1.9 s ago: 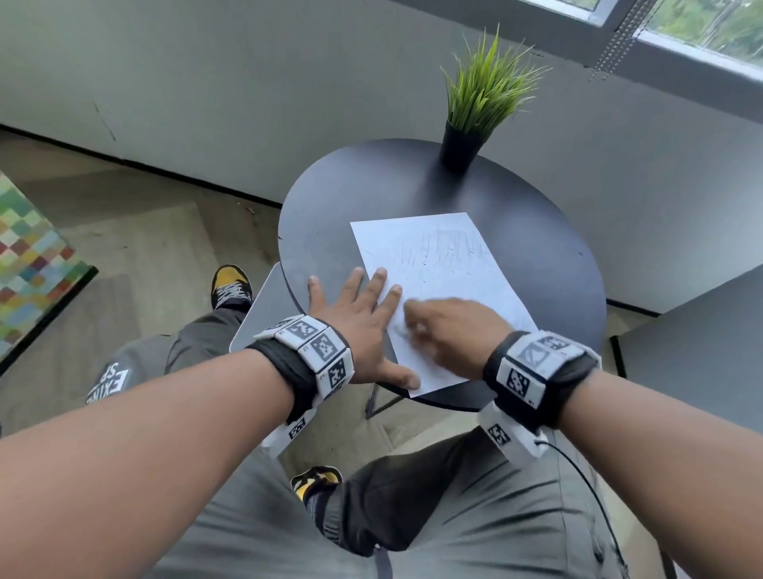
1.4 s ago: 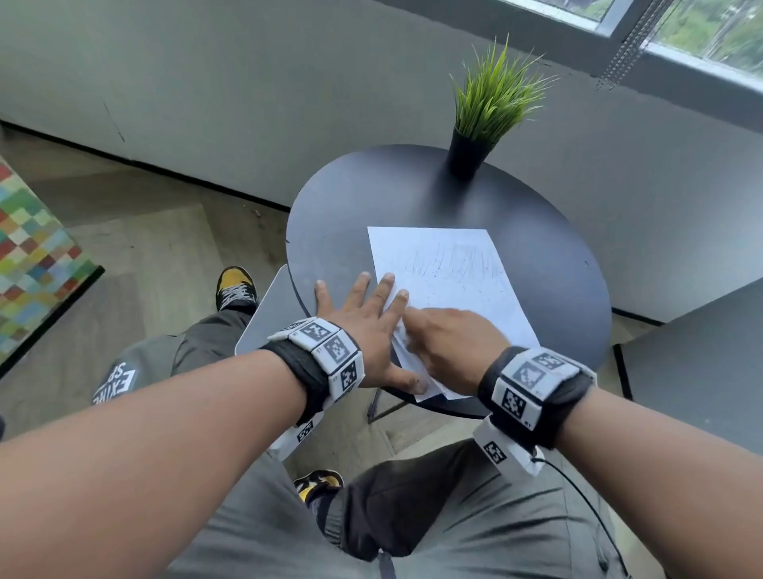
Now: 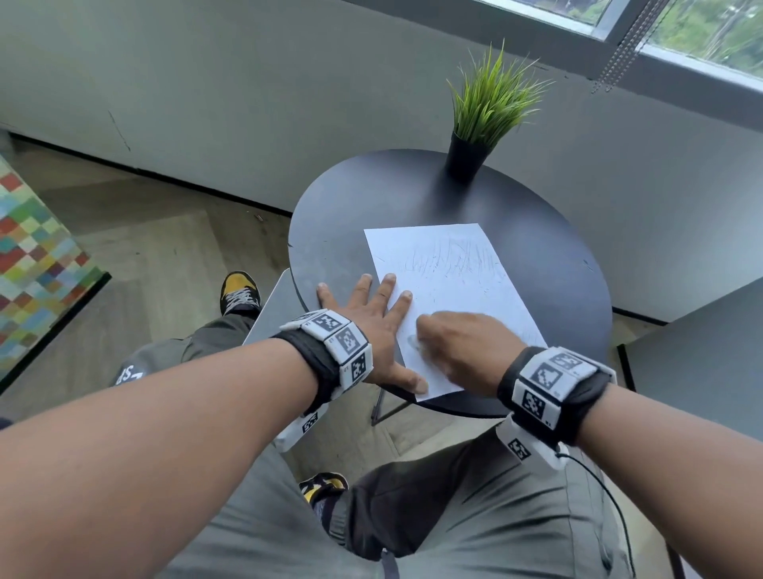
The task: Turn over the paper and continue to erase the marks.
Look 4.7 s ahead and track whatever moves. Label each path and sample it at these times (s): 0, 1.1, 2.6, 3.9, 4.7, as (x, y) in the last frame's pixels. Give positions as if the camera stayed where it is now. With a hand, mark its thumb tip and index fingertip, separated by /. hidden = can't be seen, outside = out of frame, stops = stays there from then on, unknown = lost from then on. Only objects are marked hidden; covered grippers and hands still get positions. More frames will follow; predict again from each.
small white eraser: (416, 341) (434, 328) (414, 352) (428, 338) (427, 365)
left hand: (430, 384)/(407, 291) (432, 389)/(417, 296) stops
right hand: (420, 344)/(436, 344) (438, 325)/(447, 326) (418, 347)/(412, 345) (425, 331)/(435, 334) (427, 360)/(429, 358)

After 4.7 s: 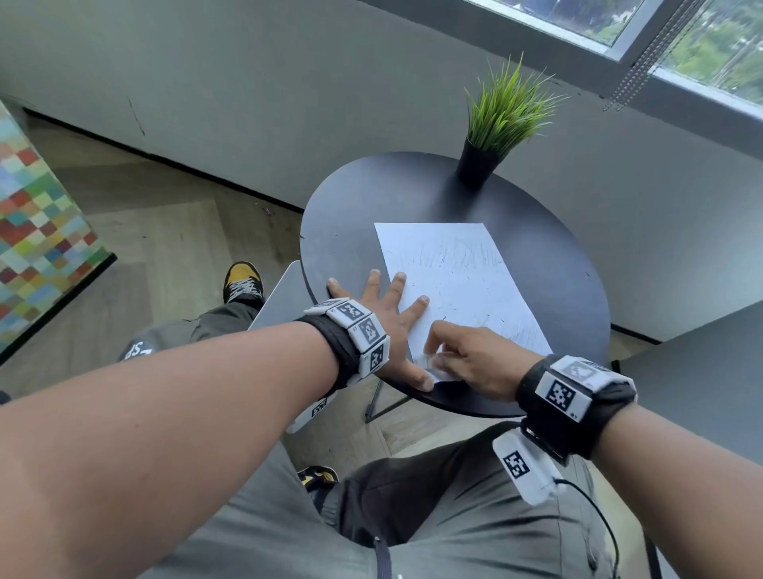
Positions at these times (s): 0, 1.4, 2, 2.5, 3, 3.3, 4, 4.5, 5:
small white eraser: (429, 362) (434, 369) (439, 364) (445, 338) (449, 331) (452, 327) (440, 363) (442, 367) (467, 335)
left hand: (436, 383)/(424, 295) (418, 330)/(426, 292) (418, 331)/(425, 293) (420, 330)/(426, 292) (429, 346)/(434, 296) (434, 364)/(444, 303) (430, 368)/(445, 302) (432, 371)/(443, 305) (433, 373)/(449, 302)
right hand: (430, 356)/(432, 355) (435, 363)/(436, 364) (437, 356)/(443, 358) (446, 334)/(453, 335) (446, 326)/(458, 329) (450, 324)/(465, 326) (445, 356)/(447, 355) (444, 363)/(453, 363) (462, 330)/(474, 336)

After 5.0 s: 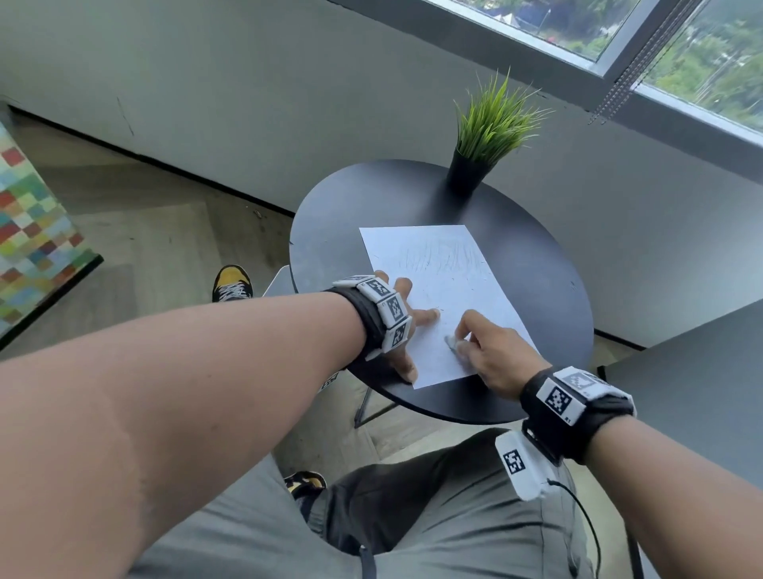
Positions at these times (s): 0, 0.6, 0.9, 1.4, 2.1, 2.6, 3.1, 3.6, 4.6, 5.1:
small white eraser: (453, 343) (446, 349) (453, 342) (448, 346) (462, 333) (465, 335) (450, 342) (451, 315) (444, 307) (442, 329)
left hand: (419, 380)/(436, 309) (427, 375)/(437, 307) (423, 379)/(437, 306) (424, 380)/(437, 306) (423, 379)/(438, 307) (426, 387)/(447, 308) (424, 388)/(424, 293) (426, 387)/(418, 296) (431, 387)/(422, 292) (429, 388)/(432, 298)
right hand: (448, 338)/(460, 344) (446, 346)/(454, 347) (451, 339)/(460, 343) (452, 344)/(463, 348) (462, 330)/(474, 336) (467, 331)/(477, 338) (453, 338)/(467, 344) (453, 316)/(464, 319) (445, 308)/(456, 306) (444, 330)/(454, 331)

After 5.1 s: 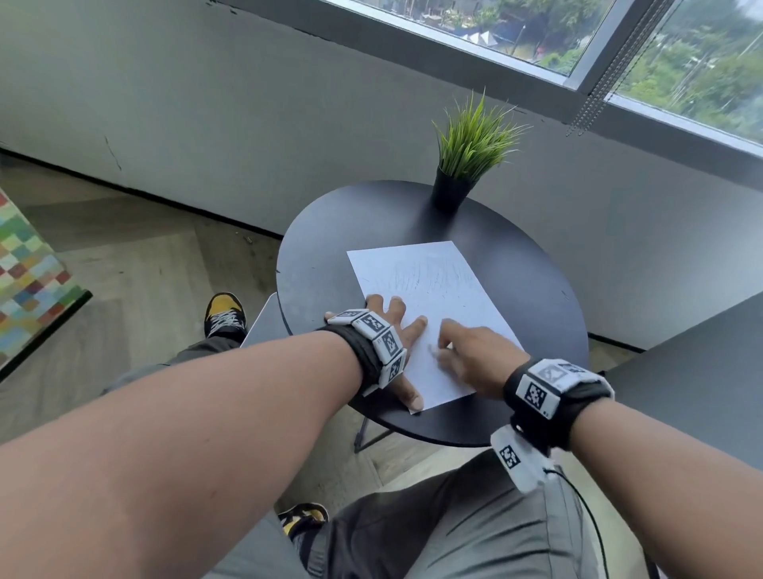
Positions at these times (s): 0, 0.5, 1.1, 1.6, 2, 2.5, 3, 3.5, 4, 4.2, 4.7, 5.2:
small white eraser: (434, 350) (447, 355) (437, 371) (447, 357) (432, 388) (468, 358) (436, 391) (446, 375) (454, 380) (452, 377) (444, 397) (482, 374)
left hand: (424, 413)/(423, 318) (438, 402)/(430, 318) (434, 408)/(430, 321) (430, 416)/(439, 327) (427, 418)/(439, 325) (432, 423)/(442, 324) (417, 416)/(432, 329) (420, 417)/(432, 326) (419, 418)/(433, 326) (421, 417)/(434, 323) (418, 417)/(433, 325) (427, 410)/(434, 336)
right hand: (436, 351)/(446, 351) (450, 355)/(464, 355) (437, 366)/(447, 361) (450, 358)/(459, 354) (438, 389)/(448, 387) (467, 358)/(482, 364) (441, 389)/(454, 391) (449, 378)/(462, 381) (457, 380)/(469, 385) (456, 380)/(467, 385) (453, 399)/(465, 402) (491, 377)/(496, 378)

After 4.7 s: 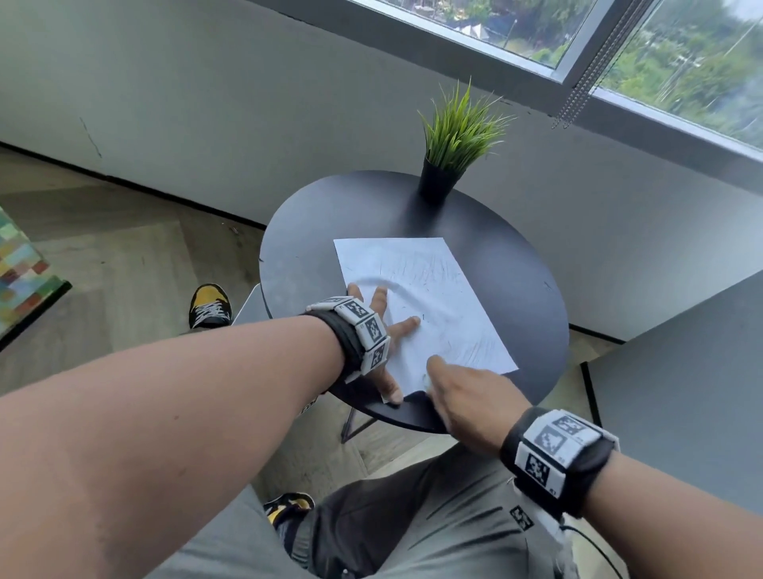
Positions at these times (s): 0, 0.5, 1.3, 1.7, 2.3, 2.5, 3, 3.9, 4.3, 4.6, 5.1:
small white eraser: (427, 383) (465, 361) (425, 365) (403, 367) (421, 369) (432, 356) (407, 385) (417, 382) (411, 375) (415, 373) (445, 332)
left hand: (401, 404)/(417, 314) (410, 397)/(418, 325) (392, 390)/(423, 324) (397, 403)/(425, 328) (390, 398)/(429, 322) (389, 400)/(429, 321) (387, 403)/(429, 322) (402, 396)/(422, 321) stops
right hand: (435, 385)/(447, 388) (473, 364)/(478, 365) (426, 360)/(429, 357) (410, 364)/(414, 356) (424, 366)/(434, 366) (433, 354)/(447, 360) (414, 389)/(425, 389) (420, 380)/(434, 383) (417, 374)/(428, 373) (420, 368)/(419, 356) (450, 331)/(460, 335)

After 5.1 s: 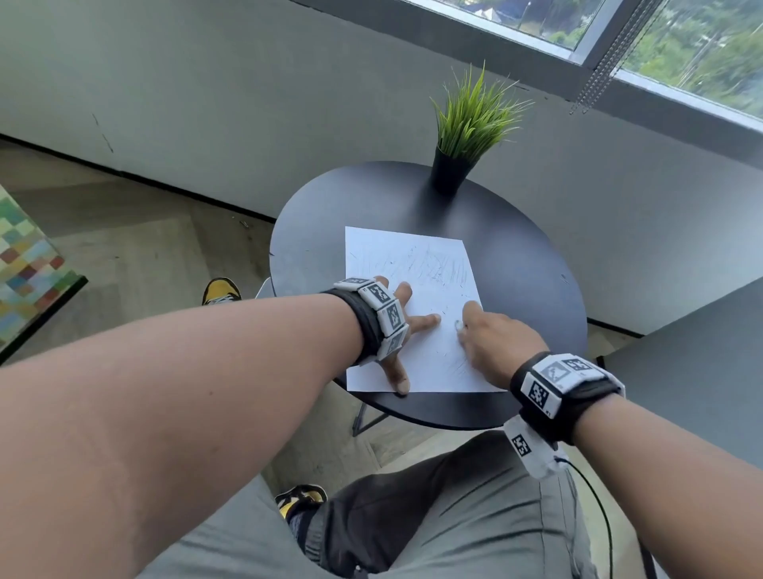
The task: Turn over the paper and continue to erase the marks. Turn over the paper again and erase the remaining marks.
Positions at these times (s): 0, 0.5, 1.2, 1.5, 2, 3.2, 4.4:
white sheet of paper with pencil marks: (414, 309) (414, 309) (414, 309) (414, 309) (390, 308) (473, 171) (401, 311)
small white eraser: (459, 327) (425, 373) (449, 364) (511, 345) (528, 353) (528, 353) (502, 325)
left hand: (410, 395)/(440, 312) (409, 395)/(441, 312) (410, 398)/(440, 315) (400, 396)/(420, 320) (361, 307)/(350, 255) (369, 211)/(375, 205) (391, 376)/(411, 315)
right hand: (463, 325)/(474, 330) (432, 373)/(447, 373) (450, 364)/(465, 370) (511, 339)/(523, 343) (433, 368)/(436, 348) (534, 225)/(528, 227) (498, 328)/(495, 321)

